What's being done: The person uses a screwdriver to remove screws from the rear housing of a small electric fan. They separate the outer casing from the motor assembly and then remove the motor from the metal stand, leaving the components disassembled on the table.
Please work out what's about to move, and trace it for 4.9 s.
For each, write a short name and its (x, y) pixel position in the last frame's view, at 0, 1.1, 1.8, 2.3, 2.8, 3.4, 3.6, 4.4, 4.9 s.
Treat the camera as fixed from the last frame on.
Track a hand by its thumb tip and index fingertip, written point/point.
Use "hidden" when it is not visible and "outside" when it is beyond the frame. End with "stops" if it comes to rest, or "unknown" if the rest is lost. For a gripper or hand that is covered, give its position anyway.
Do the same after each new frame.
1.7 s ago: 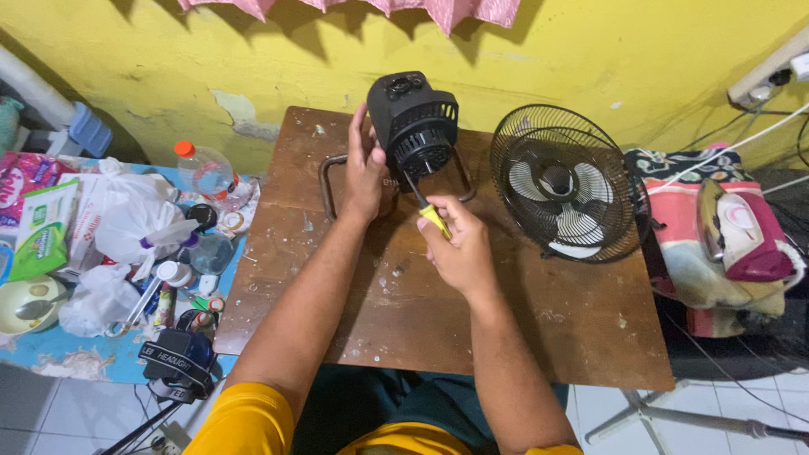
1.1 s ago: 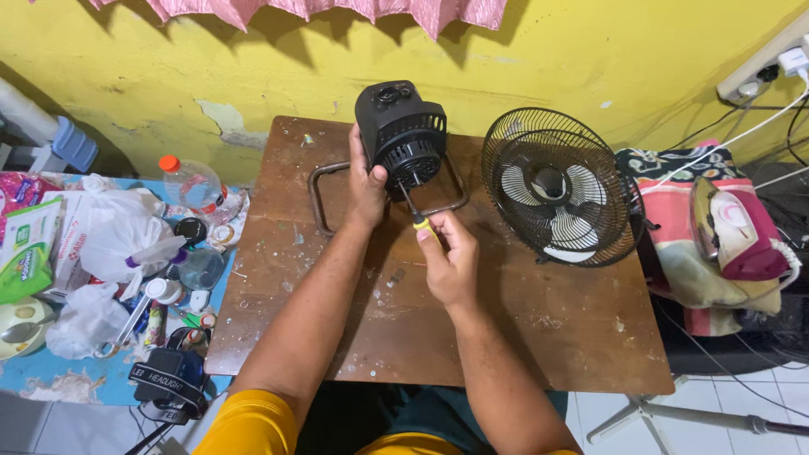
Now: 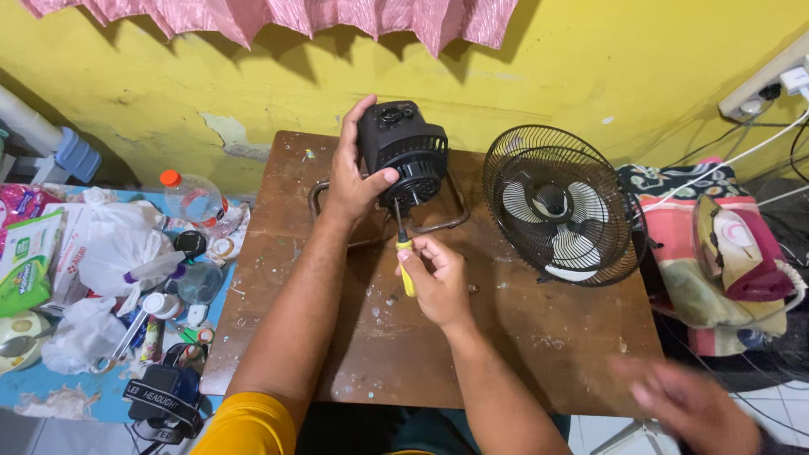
yellow-handled screwdriver: (404, 249) (408, 255) (410, 254) (410, 254) (413, 253) (415, 235) (419, 248) stops
right hand: (402, 253)/(400, 255) (417, 249)/(400, 261) (421, 247)/(402, 263) (420, 247)/(402, 260) (423, 244)/(406, 260) (413, 238)/(419, 248) (410, 246)/(433, 238) (421, 246)/(436, 236) (408, 246)/(431, 239)

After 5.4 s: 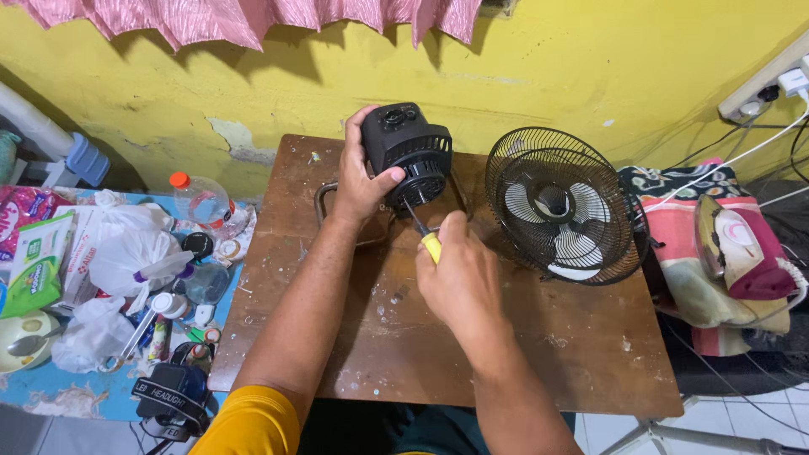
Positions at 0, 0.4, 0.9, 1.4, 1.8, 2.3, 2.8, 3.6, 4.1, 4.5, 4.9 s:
yellow-handled screwdriver: (431, 244) (431, 243) (433, 242) (431, 242) (429, 244) (418, 250) (428, 235) (409, 210) stops
right hand: (425, 246)/(445, 232) (424, 244)/(447, 231) (427, 245)/(449, 229) (421, 242)/(445, 227) (420, 243)/(442, 228) (405, 246)/(429, 232) (420, 242)/(427, 240) (398, 203)/(411, 204) stops

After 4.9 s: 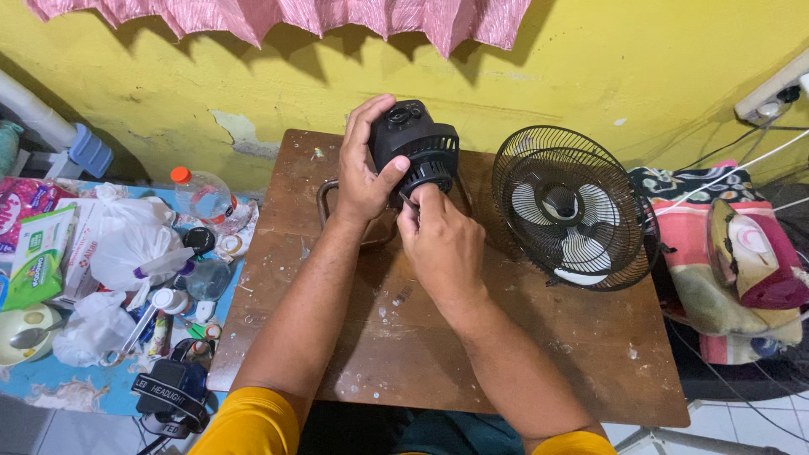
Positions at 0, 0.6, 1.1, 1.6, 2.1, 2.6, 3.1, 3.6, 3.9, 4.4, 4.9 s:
black vented motor cover: (426, 166) (425, 165) (424, 165) (425, 166) (425, 170) (420, 168) (419, 174) (422, 173) (421, 174) (420, 172) (411, 174)
yellow-handled screwdriver: (413, 209) (412, 212) (411, 212) (408, 209) hidden hidden hidden hidden hidden (488, 273) (488, 273)
left hand: (408, 159)/(390, 100) (407, 159)/(388, 98) (408, 159)/(387, 100) (409, 159)/(388, 100) (403, 167)/(373, 90) (389, 173)/(370, 88) (374, 161)/(376, 106) (361, 152)/(410, 146) (353, 149)/(412, 142) (352, 142)/(406, 136) (352, 138)/(411, 129)
right hand: (405, 205)/(419, 201) (402, 210)/(419, 201) (403, 209)/(420, 202) (404, 211)/(416, 206) (405, 266)/(416, 260) (387, 304)/(385, 289) (441, 258)/(443, 250) (481, 253)/(484, 245) (479, 259)/(485, 248) (437, 227)/(477, 190) (370, 183)/(440, 119)

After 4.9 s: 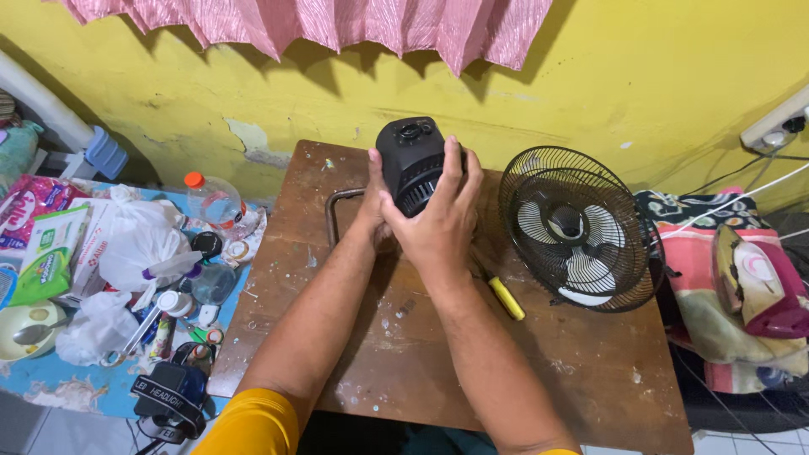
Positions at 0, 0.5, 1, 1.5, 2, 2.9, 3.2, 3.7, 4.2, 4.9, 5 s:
black vented motor cover: (425, 187) (419, 186) (437, 176) (455, 188) (468, 204) (433, 257) stops
small black oscillation knob: (426, 128) (418, 126) (412, 118) (412, 119) (413, 120) (411, 119) (412, 119) (418, 118) stops
left hand: (367, 151)/(423, 145) (360, 147)/(419, 142) (363, 153)/(406, 141) (363, 156)/(407, 143) (361, 152)/(400, 142) (358, 138)/(397, 136) (367, 138)/(394, 132) (388, 133)/(394, 114) (402, 135)/(397, 106) (435, 178)/(397, 110) (435, 181)/(401, 111)
right hand: (384, 195)/(455, 136) (376, 208)/(456, 142) (398, 211)/(476, 127) (422, 234)/(488, 134) (448, 250)/(488, 153) (460, 233)/(449, 223) (465, 182)/(467, 161) (453, 142)/(450, 124) (416, 122)/(416, 112) (403, 118)/(412, 110) (405, 119)/(414, 113)

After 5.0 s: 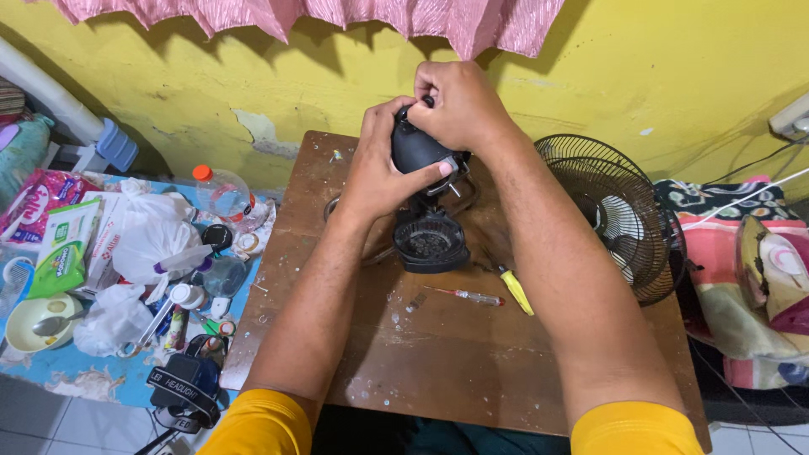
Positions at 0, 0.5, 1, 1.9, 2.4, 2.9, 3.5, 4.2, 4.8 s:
black fan motor body on metal stand: (422, 149) (424, 152) (430, 154) (435, 157) (441, 164) (443, 167) (435, 165) (439, 164) (432, 164)
small black oscillation knob: (427, 101) (431, 105) (435, 110) (443, 113) (446, 5) hidden hidden hidden hidden
round black speed dial: hidden (414, 121) (418, 119) (422, 124) (431, 131) (428, 134) (424, 138) (424, 138) (426, 119)
left hand: (446, 172)/(410, 98) (439, 180)/(419, 104) (449, 172)/(421, 102) (446, 175)/(432, 109) (452, 185)/(434, 114) (424, 139)/(435, 117) (416, 143)/(426, 122) (434, 162)/(421, 113) (444, 190)/(426, 109)
right hand: (415, 107)/(424, 100) (425, 115)/(429, 110) (433, 124)/(433, 111) (435, 129)/(441, 123) outside (485, 230)/(490, 218) (488, 250)/(477, 246) (489, 216)/(491, 210) (411, 145)/(415, 116)

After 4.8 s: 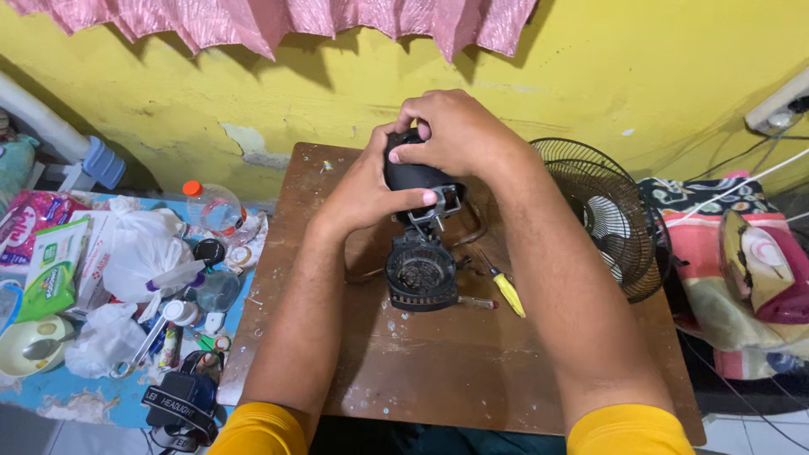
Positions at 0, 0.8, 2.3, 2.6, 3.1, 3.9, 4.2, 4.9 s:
round black speed dial: (412, 131) hidden hidden (497, 154) hidden hidden hidden hidden
left hand: (432, 200)/(412, 122) (431, 198)/(409, 128) (426, 199)/(408, 131) (419, 217)/(396, 112) (411, 224)/(407, 136) (406, 219)/(402, 132) (405, 217)/(407, 140) (407, 227)/(409, 133)
right hand: (398, 157)/(402, 128) (405, 156)/(418, 135) (409, 111)/(411, 108) (469, 166)/(469, 169) (470, 253)/(468, 252) (465, 214)/(462, 195) (466, 181)/(452, 159) (453, 206)/(451, 141)

